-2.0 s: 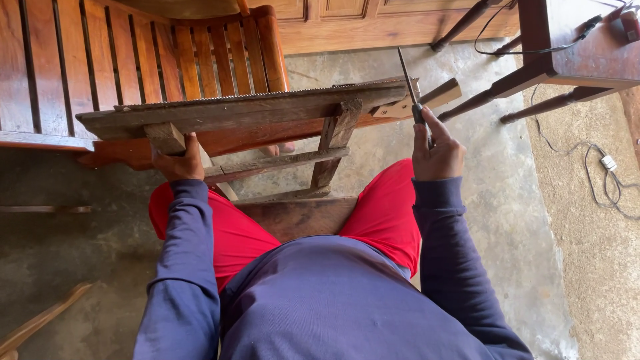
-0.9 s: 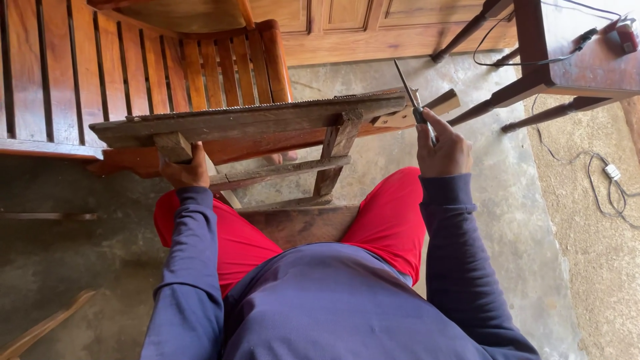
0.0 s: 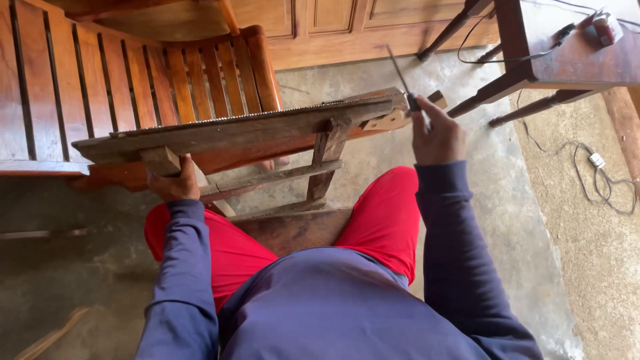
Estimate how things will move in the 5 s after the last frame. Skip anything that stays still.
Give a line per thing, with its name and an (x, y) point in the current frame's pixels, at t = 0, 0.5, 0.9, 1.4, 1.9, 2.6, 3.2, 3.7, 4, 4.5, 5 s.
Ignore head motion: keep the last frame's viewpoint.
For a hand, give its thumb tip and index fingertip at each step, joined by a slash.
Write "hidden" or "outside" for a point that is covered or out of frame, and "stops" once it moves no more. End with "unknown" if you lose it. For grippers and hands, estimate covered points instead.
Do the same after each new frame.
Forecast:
metal file with black handle: (408, 92) (407, 108) (428, 117) (428, 134) (421, 131) (417, 127) (410, 129) (407, 135) (407, 136) (411, 146) (400, 119)
left hand: (185, 152)/(162, 144) (182, 152)/(163, 144) (171, 165)/(138, 174) (153, 165)/(121, 178) (149, 171)/(120, 180) (161, 167)/(131, 177) (171, 175)/(129, 172) (164, 173)/(131, 177) (168, 173)/(141, 172) (169, 170)/(145, 166) (169, 163)/(144, 157)
right hand: (415, 113)/(417, 97) (415, 134)/(421, 116) (436, 153)/(442, 132) (440, 170)/(445, 150) (432, 165)/(438, 144) (427, 163)/(432, 143) (418, 164)/(424, 145) (416, 166)/(422, 147) (415, 166)/(422, 148) (419, 178)/(425, 158) (407, 146)/(412, 128)

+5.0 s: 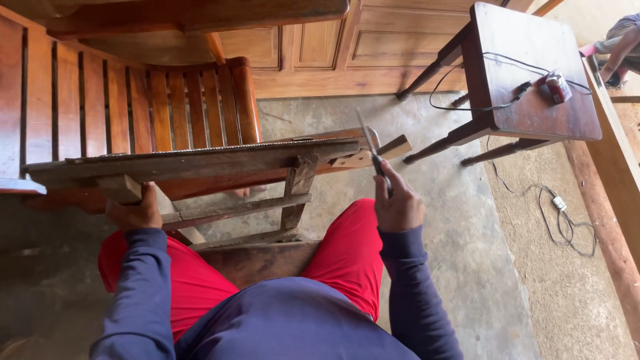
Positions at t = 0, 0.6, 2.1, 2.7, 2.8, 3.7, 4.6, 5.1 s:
metal file with black handle: (373, 151) (374, 160) (375, 157) (372, 141) (376, 140) (374, 146) (382, 171) (384, 173)
right hand: (379, 177)/(384, 160) (379, 188)/(386, 171) (382, 184)/(388, 168) (378, 162)/(383, 148) (382, 164)/(389, 149) (380, 172)/(387, 157) (388, 199)/(394, 182) (391, 201)/(397, 185)

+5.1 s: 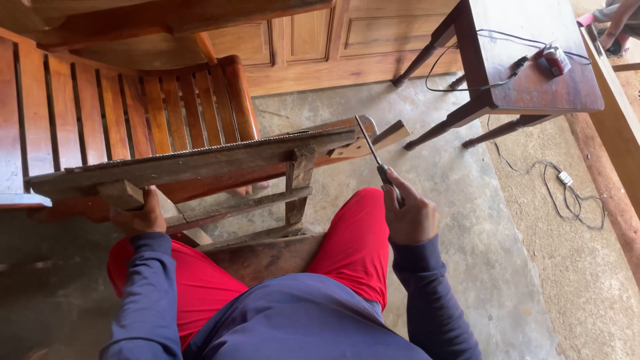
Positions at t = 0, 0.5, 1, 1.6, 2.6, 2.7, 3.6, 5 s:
metal file with black handle: (377, 160) (363, 127) (374, 156) (373, 153) (356, 122) (362, 130) (374, 131) (383, 150)
left hand: (149, 185)/(126, 178) (148, 183)/(125, 179) (148, 188)/(127, 181) (145, 187)/(124, 181) (151, 186)/(130, 181) (151, 186)/(130, 180) (151, 183)/(129, 180) (149, 192)/(122, 192)
right hand: (386, 187)/(391, 171) (371, 145)/(375, 129) (383, 182)/(389, 164) (384, 179)/(388, 161) (365, 142)/(368, 127) (371, 152)/(373, 134) (384, 154)/(388, 137) (390, 180)/(397, 161)

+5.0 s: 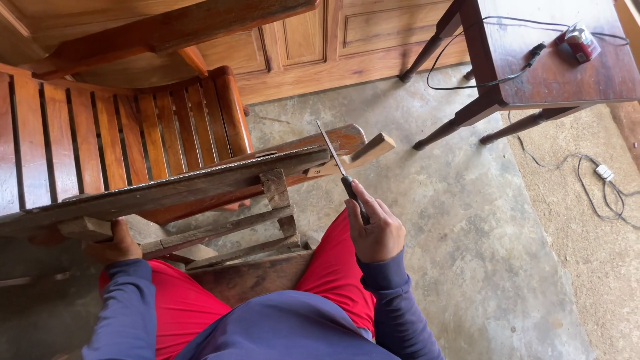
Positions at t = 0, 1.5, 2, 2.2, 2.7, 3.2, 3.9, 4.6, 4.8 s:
metal file with black handle: (341, 170) (329, 171) (333, 171) (338, 169) (342, 167) (336, 172) (332, 183) (335, 189) (337, 193)
left hand: (118, 215)/(96, 215) (124, 212)/(104, 205) (123, 212)/(102, 205) (127, 209)/(106, 205) (125, 211)/(105, 205) (125, 209)/(105, 204) (118, 218)/(97, 209) (130, 219)/(112, 212) (132, 215)/(109, 212)
right hand: (350, 202)/(356, 181) (339, 200)/(346, 180) (344, 201)/(351, 181) (349, 199)/(354, 181) (346, 199)/(353, 182) (343, 203)/(346, 178) (339, 214)/(345, 189) (340, 219)/(344, 195) (344, 218)/(348, 199)

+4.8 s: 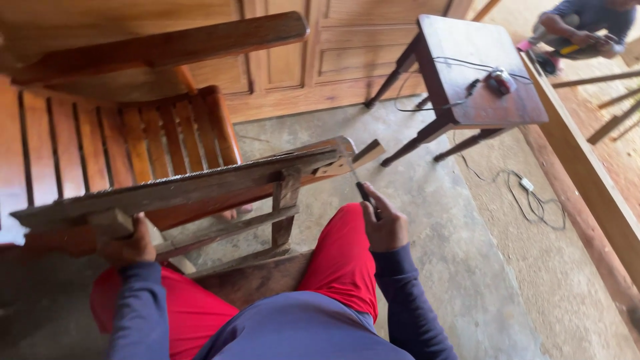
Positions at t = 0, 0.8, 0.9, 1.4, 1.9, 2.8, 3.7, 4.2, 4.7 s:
metal file with black handle: (357, 180) (358, 179) (357, 177) (349, 153) (355, 174) (354, 160) (361, 180) (347, 151) (350, 157)
right hand: (363, 203)/(368, 184) (367, 205)/(370, 187) (366, 204)/(368, 185) (356, 174)/(359, 156) (365, 200)/(367, 181) (365, 183)/(367, 164) (372, 206)/(374, 187) (356, 169)/(357, 152) (358, 176)/(361, 159)

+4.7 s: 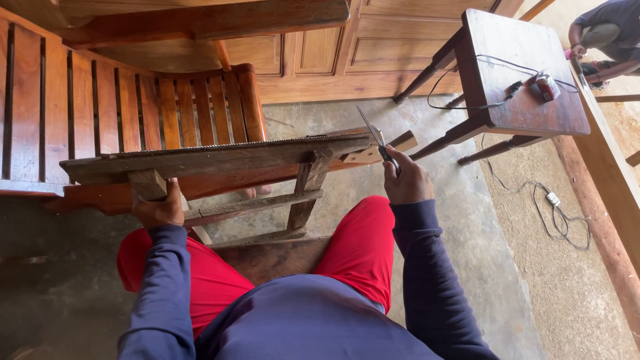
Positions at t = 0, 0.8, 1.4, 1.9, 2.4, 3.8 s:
metal file with black handle: (379, 144) (375, 135) (388, 161) (384, 150) (380, 138) (382, 148)
right hand: (386, 163)/(389, 147) (383, 154)/(385, 139) (397, 182)/(400, 165) (393, 171)/(397, 155) (388, 158)/(391, 141) (390, 169)/(393, 152)

